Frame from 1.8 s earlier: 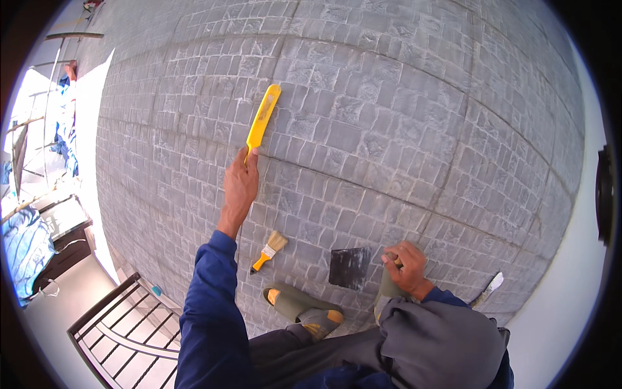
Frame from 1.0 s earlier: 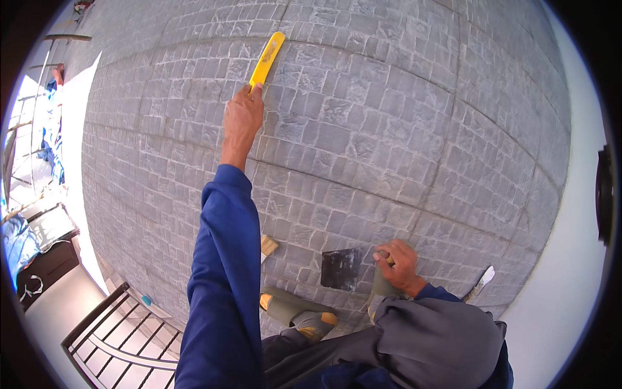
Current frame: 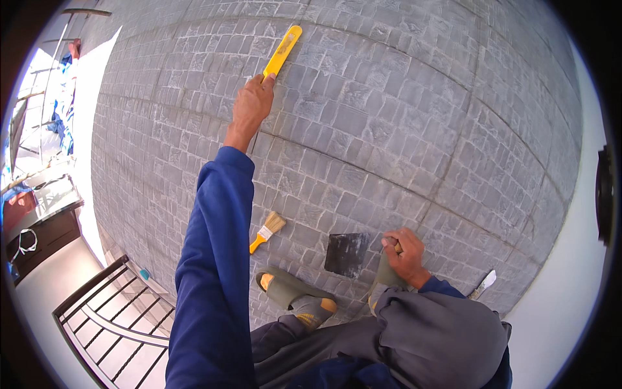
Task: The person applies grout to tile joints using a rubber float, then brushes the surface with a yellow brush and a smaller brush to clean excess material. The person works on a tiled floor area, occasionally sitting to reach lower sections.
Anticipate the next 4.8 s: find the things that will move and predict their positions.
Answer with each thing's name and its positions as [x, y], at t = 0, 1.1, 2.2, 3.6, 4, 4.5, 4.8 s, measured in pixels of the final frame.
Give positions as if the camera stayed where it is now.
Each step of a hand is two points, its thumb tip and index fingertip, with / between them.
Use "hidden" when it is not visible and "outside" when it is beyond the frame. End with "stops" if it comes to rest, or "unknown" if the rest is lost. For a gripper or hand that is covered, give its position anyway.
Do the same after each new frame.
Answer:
yellow wire brush: [278, 60] [258, 122] [270, 87] [438, 181] [465, 210] [477, 207] [483, 213]
small paintbrush with yellow handle: [265, 232] [265, 232] [265, 232] [265, 232] [256, 233] [418, 186] [326, 135]
left hand: [271, 78]/[262, 81] [249, 145]/[243, 152] [265, 107]/[255, 113] [269, 255]/[265, 223] [244, 248]/[238, 237] [387, 206]/[384, 198] [306, 155]/[295, 154]
right hand: [386, 240]/[388, 237] [385, 240]/[388, 236] [384, 238]/[387, 236] [429, 214]/[432, 211] [448, 227]/[446, 228] [460, 219]/[455, 224] [464, 224]/[459, 227]

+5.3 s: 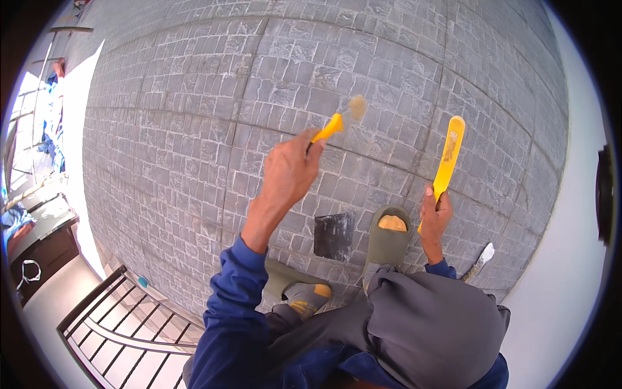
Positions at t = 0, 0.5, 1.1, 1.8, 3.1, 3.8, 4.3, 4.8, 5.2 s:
yellow wire brush: [446, 168] [439, 172] [439, 172] [376, 180] [352, 188] [339, 154] [347, 141] [362, 144] [337, 142]
small paintbrush with yellow handle: [335, 124] [325, 111] [249, 99] [222, 167] [192, 239] [276, 310] [259, 311] stops
left hand: [308, 141]/[303, 132] [303, 150]/[299, 132] [237, 124]/[233, 116] [200, 183]/[202, 180] [198, 260]/[205, 257] [284, 322]/[290, 321] [220, 296]/[219, 295] [178, 109]/[167, 99] [334, 253]/[324, 215]
right hand: [429, 188]/[425, 189] [423, 191]/[420, 192] [422, 191]/[420, 191] [390, 205]/[399, 194] [381, 195]/[379, 177] [363, 169]/[379, 167] [373, 158]/[383, 162] [361, 149]/[362, 151] [351, 172]/[352, 174]

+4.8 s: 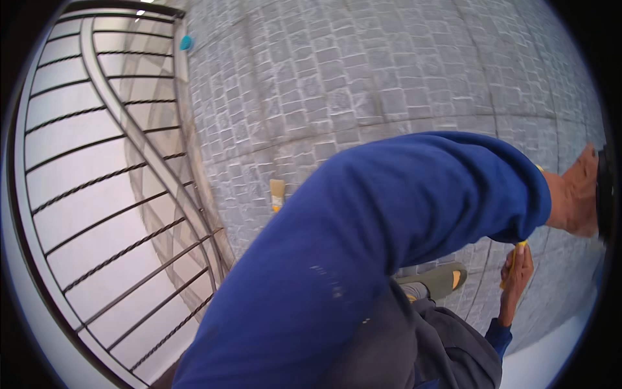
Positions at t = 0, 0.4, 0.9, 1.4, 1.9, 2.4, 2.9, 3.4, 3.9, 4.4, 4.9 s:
yellow wire brush: [522, 243] [518, 224] [503, 225] [472, 325] [458, 336] [466, 335] [481, 328] [466, 325] [476, 322] [499, 367] [485, 321]
flat black rectangular scraper: [429, 241] [429, 241] [418, 245] [375, 69] [431, 217] [437, 326] [414, 358] [428, 331] [402, 363] [443, 344] [440, 328]
left hand: [597, 206]/[597, 184] [422, 254]/[457, 231] [414, 239]/[437, 222] [412, 24]/[402, 36] [497, 190]/[474, 162] [451, 327]/[446, 336] [408, 357]/[400, 363] [431, 334]/[414, 326] [407, 371]/[392, 355] [454, 358]/[439, 341] [455, 343]/[442, 325]
right hand: [522, 246]/[513, 241] [508, 246]/[498, 241] [490, 245]/[485, 243] [462, 325]/[459, 330] [454, 334]/[448, 339] [456, 336]/[450, 340] [459, 330]/[456, 336] [460, 324]/[456, 329] [472, 323]/[468, 327] [492, 358]/[488, 349] [465, 327]/[474, 317]

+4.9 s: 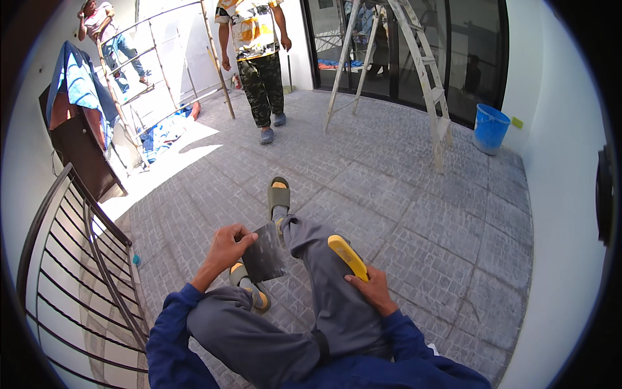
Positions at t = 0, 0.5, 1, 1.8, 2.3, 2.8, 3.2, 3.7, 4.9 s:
yellow wire brush: [353, 263] [351, 263] [373, 281] [364, 239] [313, 279] [318, 296] [274, 261] [302, 285] [279, 268]
flat black rectangular scraper: [263, 253] [259, 255] [264, 252] [241, 256] [238, 248] [230, 250] [229, 244] [225, 248] [219, 247]
left hand: [254, 235]/[247, 241] [248, 237]/[241, 242] [254, 233]/[247, 239] [226, 237]/[221, 246] [223, 232]/[220, 241] [212, 242]/[209, 250] [213, 234]/[210, 243] [204, 239]/[202, 249] [199, 239]/[198, 247]
right hand: [346, 278]/[355, 274] [345, 276]/[352, 271] [359, 294]/[367, 296] [346, 267]/[359, 277] [311, 287]/[322, 296] [322, 300]/[333, 307] [274, 263]/[285, 275] [303, 291]/[315, 300] [278, 271]/[288, 283]

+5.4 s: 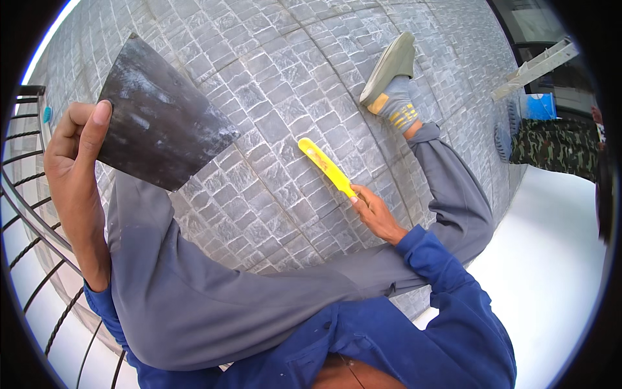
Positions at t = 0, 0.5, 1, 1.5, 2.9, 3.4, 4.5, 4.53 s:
yellow wire brush: [334, 176] [246, 73] [316, 161] [524, 104] [467, 120] [454, 138] [421, 127] [420, 129]
small paintbrush with yellow handle: hidden hidden hidden [129, 253] [144, 234] [152, 277] stops
flat black rectangular scraper: [161, 117] [156, 110] [147, 115] [43, 252] [170, 292] stops
left hand: [102, 107]/[104, 128] [103, 99]/[106, 119] [100, 104]/[105, 118] [37, 260]/[41, 245] [162, 245]/[156, 247] [138, 265]/[131, 264] [136, 369]/[157, 357] [132, 367]/[155, 358]
right hand: [352, 200]/[349, 192] [252, 88]/[259, 93] [333, 186]/[341, 201] [521, 155]/[516, 159] [465, 181]/[466, 171] [452, 196]/[458, 190] [433, 201]/[435, 191] [431, 201]/[434, 190]

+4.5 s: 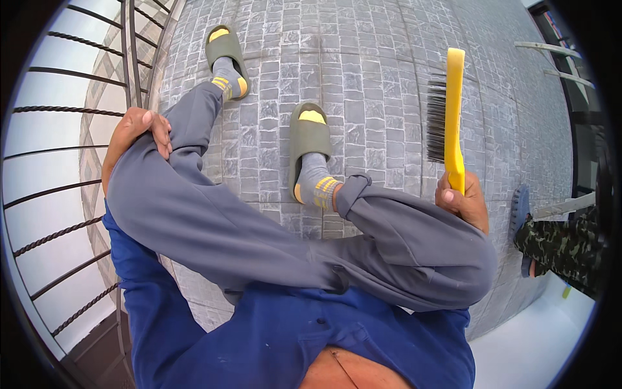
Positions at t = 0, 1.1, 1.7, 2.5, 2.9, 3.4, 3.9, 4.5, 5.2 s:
yellow wire brush: [454, 131] [364, 28] [386, 190] [369, 114] [366, 141] [372, 187] [365, 60] [370, 91] [369, 117]
left hand: [141, 116]/[158, 136] [121, 155]/[141, 177] [153, 119]/[160, 120] [177, 135]/[176, 141] [185, 127]/[181, 133] [180, 132]/[175, 140] [182, 127]/[178, 135] [182, 128]/[176, 136] [185, 121]/[179, 131]
right hand: [442, 190]/[448, 193] [344, 77]/[348, 93] [384, 215]/[383, 220] [369, 134]/[368, 154] [365, 159]/[364, 177] [373, 198]/[372, 215] [365, 71]/[364, 92] [369, 104]/[363, 126] [368, 131]/[365, 154]

